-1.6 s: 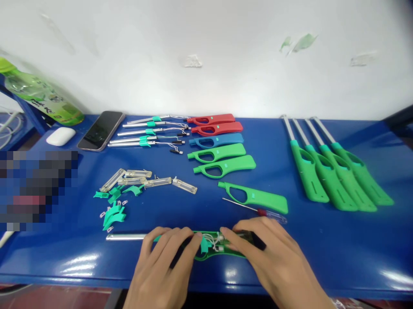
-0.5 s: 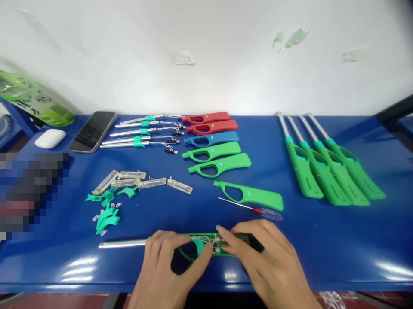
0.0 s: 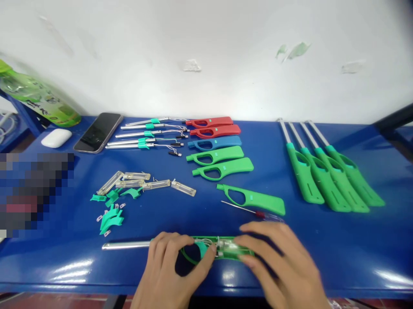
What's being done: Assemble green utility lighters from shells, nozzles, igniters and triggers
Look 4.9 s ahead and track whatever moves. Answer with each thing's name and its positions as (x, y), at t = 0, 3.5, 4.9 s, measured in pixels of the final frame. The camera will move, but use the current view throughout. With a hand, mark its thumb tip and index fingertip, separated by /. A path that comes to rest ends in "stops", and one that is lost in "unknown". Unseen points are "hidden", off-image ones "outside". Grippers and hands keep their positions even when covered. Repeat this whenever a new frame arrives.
green lighter body with metal nozzle: (202, 245) (196, 246) (191, 246)
green shell cover half: (254, 198) hidden (221, 214)
left hand: (180, 259)/(214, 247) (152, 248)/(168, 244) (148, 247)/(171, 240)

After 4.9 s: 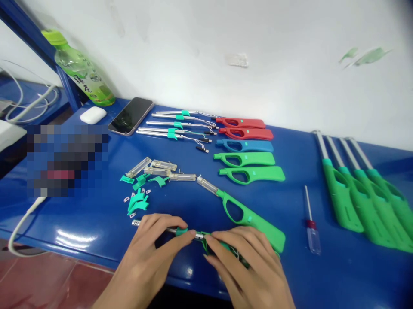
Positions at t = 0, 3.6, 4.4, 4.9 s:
green shell cover half: (251, 220) hidden (237, 252) (238, 251)
left hand: (171, 236)/(196, 234) (176, 232)/(196, 225) (173, 237)/(206, 228) (185, 235)/(206, 230)

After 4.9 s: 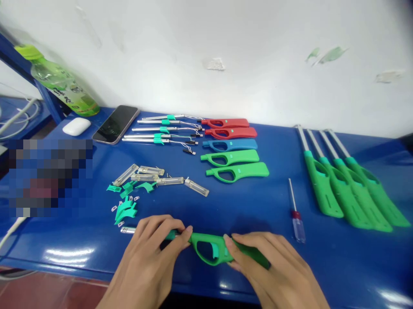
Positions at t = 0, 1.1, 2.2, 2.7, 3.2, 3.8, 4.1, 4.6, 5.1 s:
green lighter body with metal nozzle: (209, 245) (213, 239) (215, 256) (215, 254) (214, 253) (219, 253) stops
green shell cover half: (226, 249) (230, 240) (234, 260) (251, 262) (273, 264) (264, 218) stops
left hand: (173, 239)/(194, 232) (188, 244)/(204, 226) (169, 255)/(201, 244) unknown
right hand: (239, 259)/(223, 239) (245, 245)/(226, 228) (250, 269)/(238, 242) unknown

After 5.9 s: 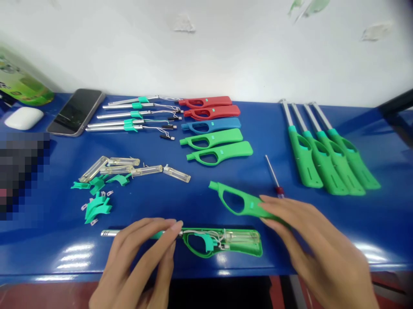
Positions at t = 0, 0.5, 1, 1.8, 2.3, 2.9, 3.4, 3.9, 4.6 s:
green lighter body with metal nozzle: (202, 238) (202, 239) (202, 237) (202, 237) (203, 237) (203, 229) (206, 236) (211, 244) (216, 245)
green shell cover half: (253, 206) (238, 222) (222, 240) (221, 239) (223, 238) (222, 228) (227, 235) (233, 243) (237, 246)
left hand: (162, 241)/(180, 226) (156, 249)/(186, 232) (157, 243)/(186, 228) (154, 243)/(184, 227) (155, 241)/(184, 225) (151, 238)/(186, 219) (180, 233)/(197, 223) (183, 238)/(203, 234) (195, 245)/(208, 225)

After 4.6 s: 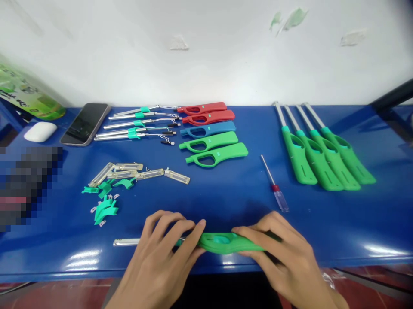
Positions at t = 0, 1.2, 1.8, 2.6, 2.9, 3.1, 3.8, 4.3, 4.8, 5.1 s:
green lighter body with metal nozzle: (215, 241) (209, 228) stops
green shell cover half: (235, 241) (226, 227) (232, 228) (258, 210) (257, 210) (257, 210) (257, 209) (257, 209) (270, 222) (273, 234)
left hand: (195, 242)/(207, 223) (181, 227)/(190, 222) (181, 227)/(191, 223) (173, 229)/(197, 223) (168, 231)/(203, 222) (163, 234)/(200, 225) (179, 237)/(210, 223) stops
right hand: (244, 243)/(234, 228) (209, 239)/(206, 219) (220, 240)/(216, 215) (241, 213)/(243, 193) (240, 213)/(241, 192) (240, 213)/(242, 193) (239, 214)/(242, 193) (239, 213)/(241, 192) (241, 234)/(245, 196) (245, 227)/(242, 218)

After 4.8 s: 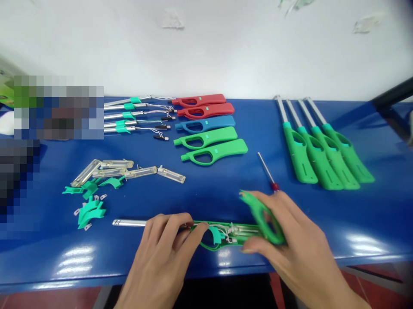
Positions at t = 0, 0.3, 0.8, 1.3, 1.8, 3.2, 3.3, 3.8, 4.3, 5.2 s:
green shell cover half: (272, 227) (274, 237) (273, 256) (270, 265) (272, 264) (268, 274) (269, 273) (277, 274) (251, 272) (273, 255)
right hand: (241, 240)/(245, 197) (244, 229)/(241, 220) (257, 231)/(230, 230) (271, 238)/(230, 234) (263, 240)/(237, 230) (263, 254)/(234, 238) (265, 252)/(235, 235) (271, 247)/(240, 236) (252, 250)/(219, 234) (249, 235)/(236, 234)

